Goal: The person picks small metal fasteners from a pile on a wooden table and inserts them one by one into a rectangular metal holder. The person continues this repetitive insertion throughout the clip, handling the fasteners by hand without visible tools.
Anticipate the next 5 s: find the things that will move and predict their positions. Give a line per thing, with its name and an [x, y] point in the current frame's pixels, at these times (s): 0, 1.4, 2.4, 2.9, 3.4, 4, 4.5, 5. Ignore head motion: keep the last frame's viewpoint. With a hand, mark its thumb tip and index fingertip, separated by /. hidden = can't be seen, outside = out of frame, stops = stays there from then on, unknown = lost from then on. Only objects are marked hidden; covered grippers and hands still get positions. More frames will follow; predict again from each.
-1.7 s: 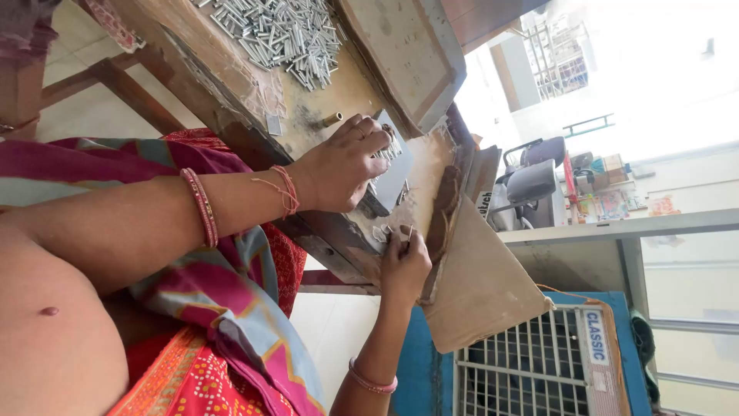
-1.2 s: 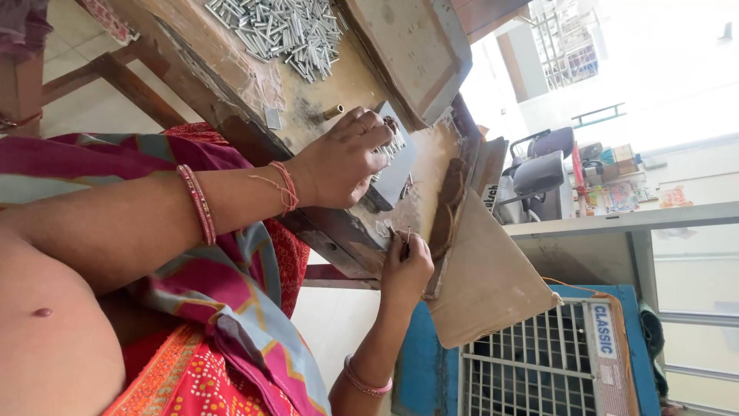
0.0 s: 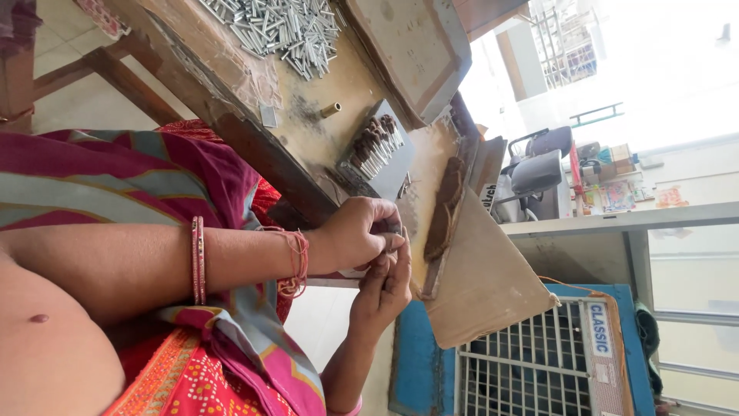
thin dark pick tool: hidden hidden [346, 321] [363, 305] [362, 307] [357, 306] stops
small metal pin with brown tip: [390, 247] [384, 247] [383, 254] [387, 259] [390, 254] [381, 261] [383, 257] [389, 258]
left hand: [398, 239]/[395, 232] [393, 230]/[390, 226] [388, 249]/[385, 248] [390, 252]/[394, 245] [392, 260]/[391, 250] [387, 255]/[389, 247] [390, 252]/[391, 251] [387, 262]/[388, 252]
right hand: [384, 258]/[400, 237] [379, 267]/[391, 244] [378, 265]/[403, 240] [386, 269]/[383, 270] [386, 268]/[385, 274] [379, 275]/[375, 276] [382, 268]/[379, 271] [386, 270]/[380, 273]

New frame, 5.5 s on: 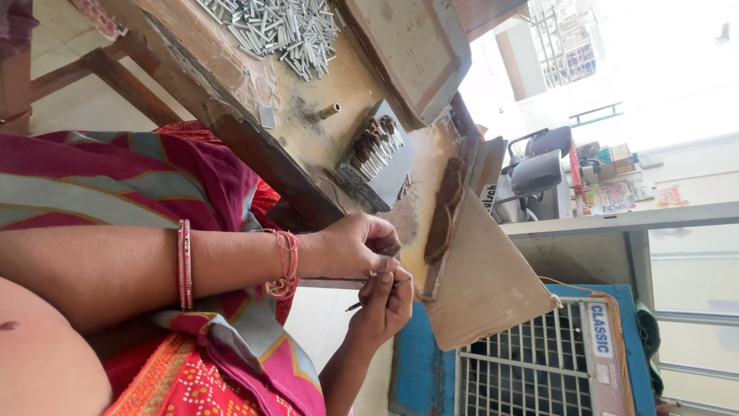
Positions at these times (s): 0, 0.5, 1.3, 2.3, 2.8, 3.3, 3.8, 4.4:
thin dark pick tool: [354, 306] [359, 307] [413, 202] hidden hidden hidden hidden [359, 306]
small metal pin with brown tip: [387, 265] [384, 265] [405, 127] hidden hidden hidden hidden hidden
small metal pin with brown tip: hidden hidden [409, 191] [396, 231] [394, 245] [380, 249] [382, 258] [389, 254]
left hand: [400, 262]/[394, 259] [389, 269]/[387, 255] [379, 155]/[393, 146] [404, 218]/[410, 211] [408, 229]/[402, 227] [401, 231]/[399, 223] [393, 242]/[391, 234] [389, 257]/[388, 244]
right hand: [390, 273]/[380, 271] [385, 276]/[380, 276] [404, 197]/[408, 200] [400, 252]/[397, 235] [393, 259]/[404, 238] [381, 258]/[384, 245] [381, 263]/[382, 263] [385, 265]/[382, 264]

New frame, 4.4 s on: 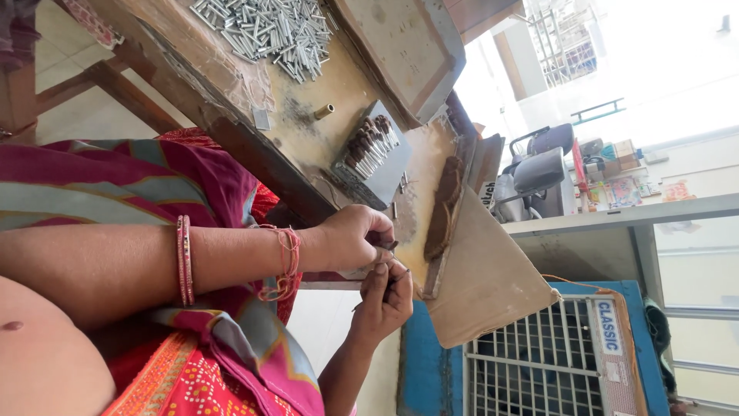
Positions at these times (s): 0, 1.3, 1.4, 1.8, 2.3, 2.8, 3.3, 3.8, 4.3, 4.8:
thin dark pick tool: [358, 307] [364, 284] [373, 272] [408, 228] [380, 271] [350, 318] [359, 309] [356, 309] [356, 312] hidden
small metal pin with brown tip: [387, 254] [377, 248] [395, 195] hidden hidden hidden hidden hidden hidden hidden
small metal pin with brown tip: hidden hidden hidden [393, 222] [393, 242] [387, 249] [385, 261] [387, 255] [382, 265] [392, 200]
left hand: [386, 258]/[385, 245] [376, 255]/[378, 241] [374, 208]/[383, 205] [375, 167]/[396, 154] [405, 225]/[399, 223] [393, 243]/[387, 238] [389, 260]/[390, 252] [388, 260]/[385, 251] [390, 263]/[387, 251] [378, 211]/[381, 203]
right hand: [383, 265]/[380, 265] [399, 258]/[388, 259] [418, 227]/[409, 232] [397, 226]/[399, 231] [389, 257]/[391, 239] [384, 259]/[387, 236] [384, 270]/[380, 271] [380, 269]/[379, 275] [383, 275]/[375, 275] [411, 219]/[409, 226]

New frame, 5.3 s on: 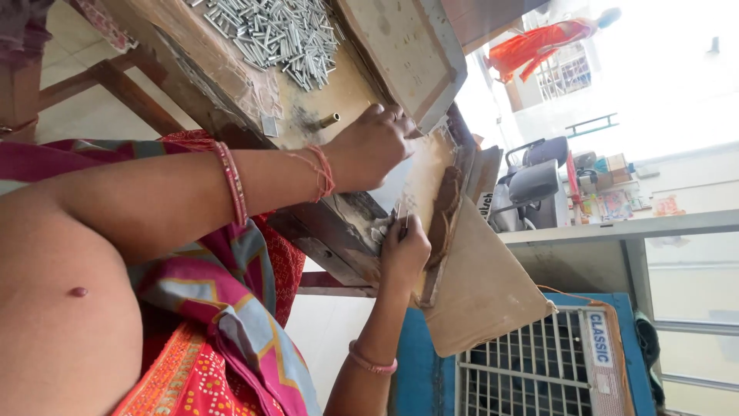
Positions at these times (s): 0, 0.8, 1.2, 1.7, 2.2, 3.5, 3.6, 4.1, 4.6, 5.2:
small metal pin with brown tip: [400, 211] [395, 230] [421, 221] [412, 226] [391, 255] [390, 261] [387, 259] [387, 253] [385, 254] [378, 254]
left hand: [375, 163]/[390, 156] [385, 227]/[393, 220] [424, 213]/[422, 207] [421, 211]/[415, 206] [401, 245]/[404, 236] [402, 257]/[395, 250] [400, 252]/[392, 241] [390, 261]/[386, 249] [389, 261]/[387, 251] [380, 258]/[378, 246]
right hand: [399, 219]/[400, 223] [394, 232]/[400, 233] [417, 227]/[418, 223] [408, 240]/[411, 225] [392, 262]/[390, 251] [392, 271]/[388, 272] [390, 269]/[387, 271] [387, 270]/[386, 267] [386, 271]/[380, 269] [375, 270]/[372, 269]

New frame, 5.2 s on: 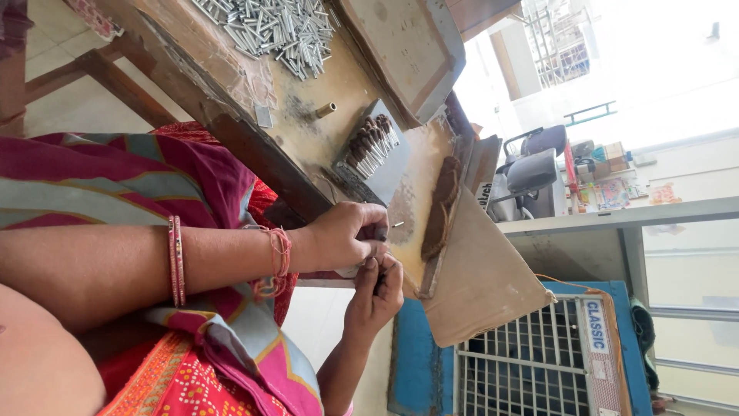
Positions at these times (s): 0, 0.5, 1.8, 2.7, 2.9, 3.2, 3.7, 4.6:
small metal pin with brown tip: [378, 245] [403, 116] hidden hidden hidden hidden hidden hidden
left hand: [379, 249]/[377, 237] [385, 145]/[390, 140] [405, 232]/[400, 226] [402, 238]/[397, 233] [402, 247]/[404, 236] [402, 246]/[395, 234] [398, 243]/[391, 231] [391, 249]/[388, 234]
right hand: [374, 261]/[371, 260] [406, 229]/[407, 224] [394, 256]/[405, 236] [393, 256]/[394, 260] [396, 257]/[393, 257] [371, 259]/[367, 261] [388, 257]/[383, 259] [384, 258]/[380, 252]

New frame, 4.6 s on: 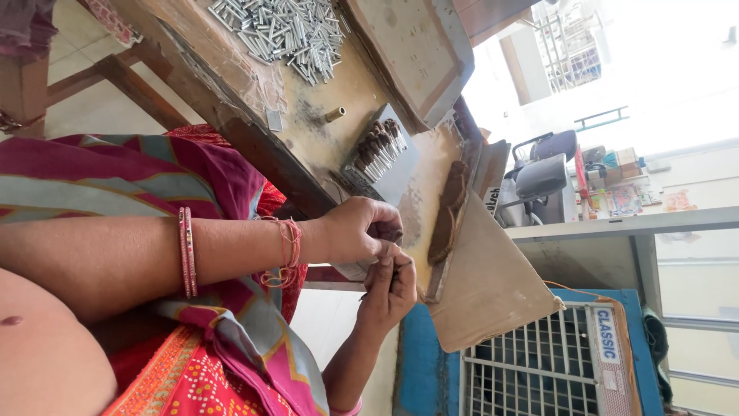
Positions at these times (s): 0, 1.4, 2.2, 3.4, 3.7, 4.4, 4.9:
thin dark pick tool: hidden [403, 243] hidden hidden hidden hidden [374, 296]
small metal pin with brown tip: [390, 245] [409, 112] hidden hidden hidden hidden hidden
small metal pin with brown tip: hidden [397, 239] [408, 232] [394, 259] [395, 251] [384, 259] [380, 249]
left hand: [396, 247]/[392, 233] [391, 139]/[401, 129] [418, 219]/[412, 217] [405, 249]/[401, 246] [398, 256]/[397, 250] [384, 264]/[388, 249] [374, 248]/[375, 240]
right hand: [388, 257]/[384, 251] [392, 237]/[394, 238] [401, 249]/[406, 233] [392, 268]/[391, 271] [390, 266]/[391, 270] [386, 271]/[381, 265] [400, 267]/[397, 267]

